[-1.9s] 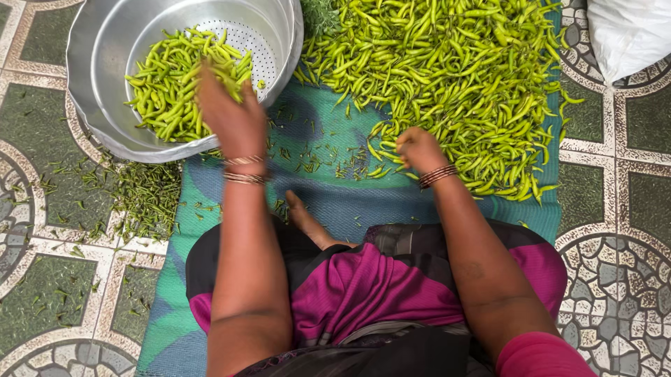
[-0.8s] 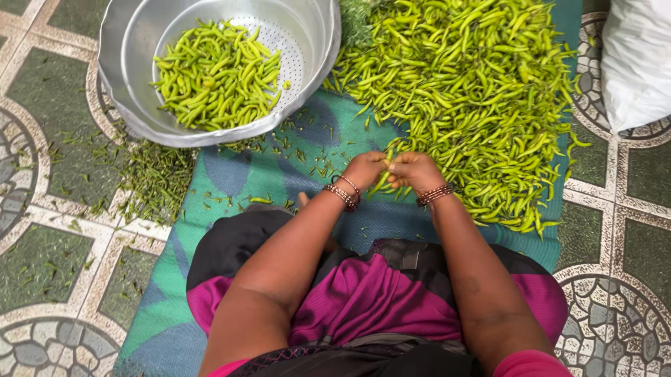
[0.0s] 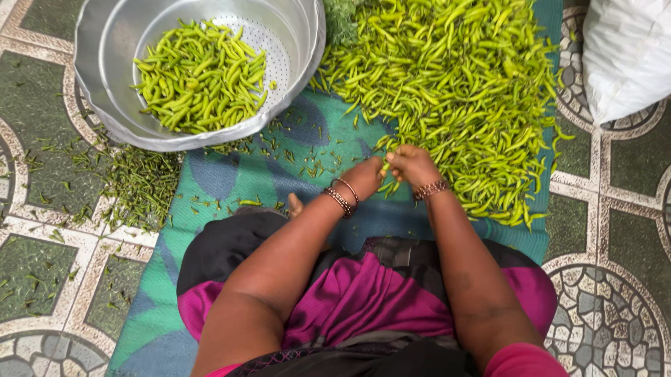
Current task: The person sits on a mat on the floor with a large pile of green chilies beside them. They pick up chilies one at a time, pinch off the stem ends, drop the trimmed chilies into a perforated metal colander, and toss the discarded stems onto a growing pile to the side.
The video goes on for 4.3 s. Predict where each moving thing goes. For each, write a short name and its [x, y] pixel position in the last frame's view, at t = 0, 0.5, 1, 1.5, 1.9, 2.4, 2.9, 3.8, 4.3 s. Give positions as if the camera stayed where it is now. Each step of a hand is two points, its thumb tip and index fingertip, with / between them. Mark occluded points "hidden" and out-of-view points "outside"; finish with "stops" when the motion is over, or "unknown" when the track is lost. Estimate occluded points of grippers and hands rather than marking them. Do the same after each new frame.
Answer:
small bunch of green chilies: [386, 168] [381, 137] hidden hidden hidden hidden hidden hidden hidden
handful of green chilies: hidden hidden hidden [389, 159] [373, 141] [378, 148] [384, 154] [373, 171] [367, 168]
left hand: [384, 169]/[378, 169] [366, 135]/[377, 126] [242, 69]/[236, 48] [401, 169]/[390, 177] [366, 152]/[366, 148] [372, 147]/[373, 141] [383, 164]/[377, 165] [376, 170]/[371, 167] [372, 168]/[365, 164]
right hand: [387, 154]/[391, 163] [405, 165]/[401, 174] [364, 176]/[360, 172] [389, 143]/[396, 132] [383, 153]/[381, 153] [388, 173]/[392, 172] [390, 155]/[389, 154] [379, 179]/[376, 174] [381, 191]/[378, 183]

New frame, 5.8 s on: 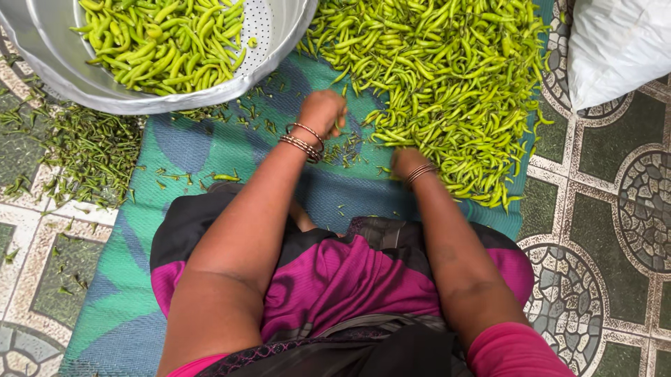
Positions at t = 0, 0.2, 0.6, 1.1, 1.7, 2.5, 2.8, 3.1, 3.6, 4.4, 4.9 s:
handful of green chilies: hidden hidden [372, 133] [343, 93] [364, 120] [355, 125] [343, 129] [315, 87] [354, 113] [376, 131] [355, 116]
left hand: [342, 103]/[345, 113] [365, 120]/[352, 124] [377, 135]/[364, 130] [353, 103]/[352, 107] [379, 119]/[368, 128] [363, 129]/[341, 129] [363, 117]/[351, 131] [332, 91]/[326, 95] [368, 125]/[354, 124] [376, 145]/[367, 141] [367, 125]/[345, 123]
right hand: [389, 166]/[393, 164] [385, 161]/[388, 155] [366, 140]/[371, 133] [390, 173]/[409, 169] [364, 138]/[368, 148] [360, 131]/[364, 131] [344, 139]/[347, 135] [353, 144]/[349, 143] [367, 136]/[370, 133] [388, 132]/[388, 132] [361, 134]/[375, 134]

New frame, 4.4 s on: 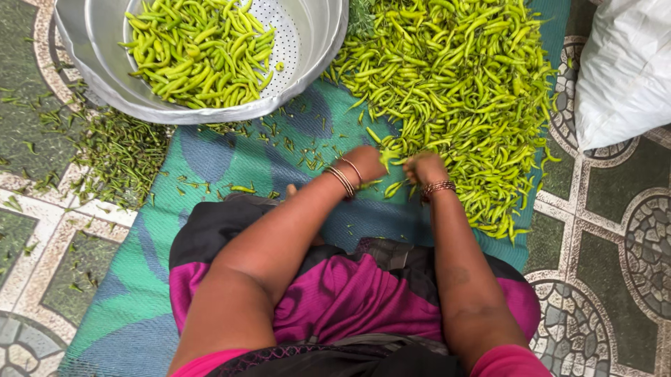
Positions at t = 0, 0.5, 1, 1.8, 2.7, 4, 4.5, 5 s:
handful of green chilies: [387, 156] [367, 141] [353, 132] [375, 159] [355, 123] [367, 137] [369, 148] [364, 142]
left hand: [387, 169]/[377, 165] [379, 150]/[357, 147] [365, 119]/[359, 129] [381, 180]/[369, 166] [367, 138]/[349, 126] [371, 153]/[364, 146] [384, 148]/[378, 147] [373, 141]/[374, 138]
right hand: [398, 158]/[398, 158] [373, 158]/[386, 159] [367, 158]/[373, 157] [377, 149]/[384, 140] [386, 163]/[388, 154] [373, 146]/[379, 148] [381, 140]/[379, 150] [383, 151]/[382, 155]

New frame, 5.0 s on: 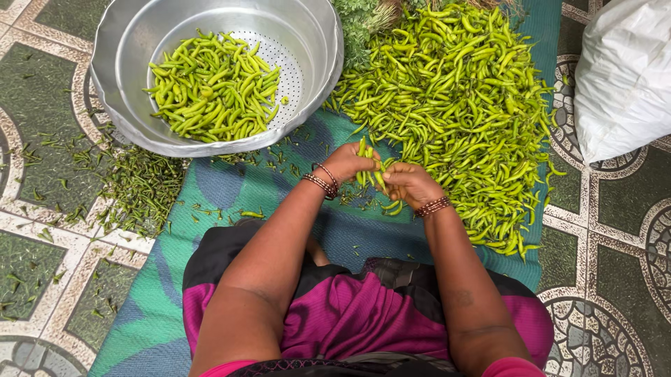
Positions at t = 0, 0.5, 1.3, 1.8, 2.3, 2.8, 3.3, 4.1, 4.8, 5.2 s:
handful of green chilies: [368, 165] [364, 154] [239, 81] hidden hidden hidden hidden hidden hidden hidden
handful of green chilies: hidden hidden hidden hidden [375, 178] [379, 166] [376, 157] [401, 167] [392, 178] [386, 184]
left hand: [377, 164]/[377, 161] [370, 146]/[370, 147] [245, 69]/[230, 56] [357, 136]/[354, 137] [376, 178]/[368, 172] [382, 170]/[378, 164] [377, 153]/[377, 155] [383, 178]/[387, 176] [360, 165]/[358, 162] [381, 190]/[383, 177]
right hand: [387, 173]/[386, 177] [384, 169]/[377, 171] [343, 217]/[340, 190] [389, 205]/[409, 221] [375, 183]/[379, 183] [377, 181]/[383, 175] [387, 167]/[385, 162] [412, 152]/[407, 149] [384, 151]/[394, 146] [388, 188]/[398, 189]

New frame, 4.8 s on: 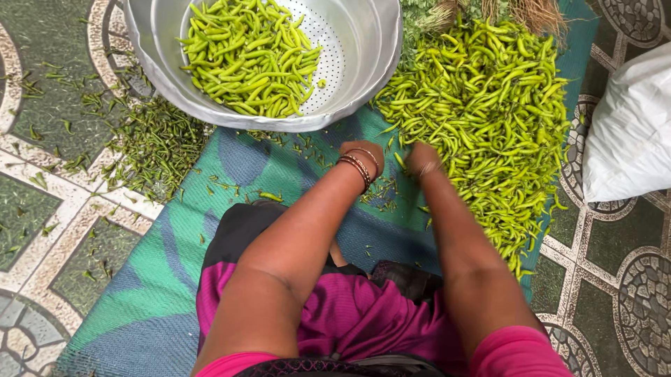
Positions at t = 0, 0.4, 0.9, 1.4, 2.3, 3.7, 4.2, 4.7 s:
handful of green chilies: [403, 182] [396, 187] [400, 149] hidden hidden [402, 193] [387, 134] [397, 185]
left hand: [374, 163]/[371, 159] [390, 191]/[393, 178] [404, 152]/[395, 156] [404, 167]/[390, 159] [390, 148]/[393, 155] [401, 200]/[398, 192] [398, 143]/[384, 141] [398, 197]/[396, 185]
right hand: [399, 153]/[410, 149] [397, 190]/[407, 193] [433, 174]/[434, 171] [393, 192]/[406, 194] [414, 198]/[418, 194] [406, 182]/[411, 176] [400, 190]/[415, 192] [396, 191]/[402, 196]

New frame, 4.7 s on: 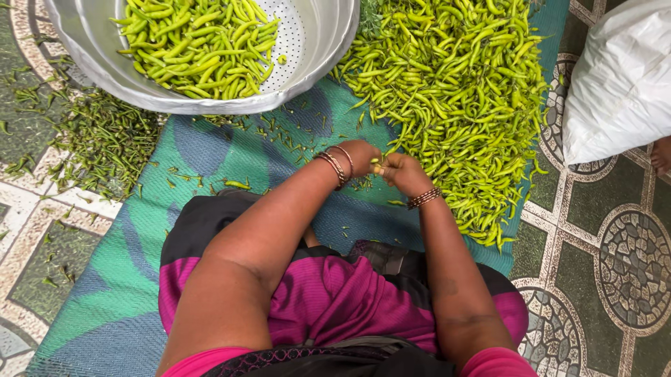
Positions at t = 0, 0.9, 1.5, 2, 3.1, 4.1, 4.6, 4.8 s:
handful of green chilies: [375, 162] [365, 125] [389, 135] [384, 155] [368, 143] [372, 133] [295, 11] hidden
left hand: [378, 174]/[376, 162] [381, 129]/[360, 117] [397, 141]/[393, 130] [379, 164]/[369, 156] [376, 161]/[364, 165] [377, 144]/[370, 135] [294, 30]/outside [307, 43]/[304, 15]
right hand: [375, 169]/[382, 174] [389, 160]/[392, 163] [399, 146]/[398, 156] [389, 158]/[396, 160] [373, 145]/[374, 149] [375, 122]/[374, 125] [374, 142]/[374, 139] [366, 132]/[372, 125]

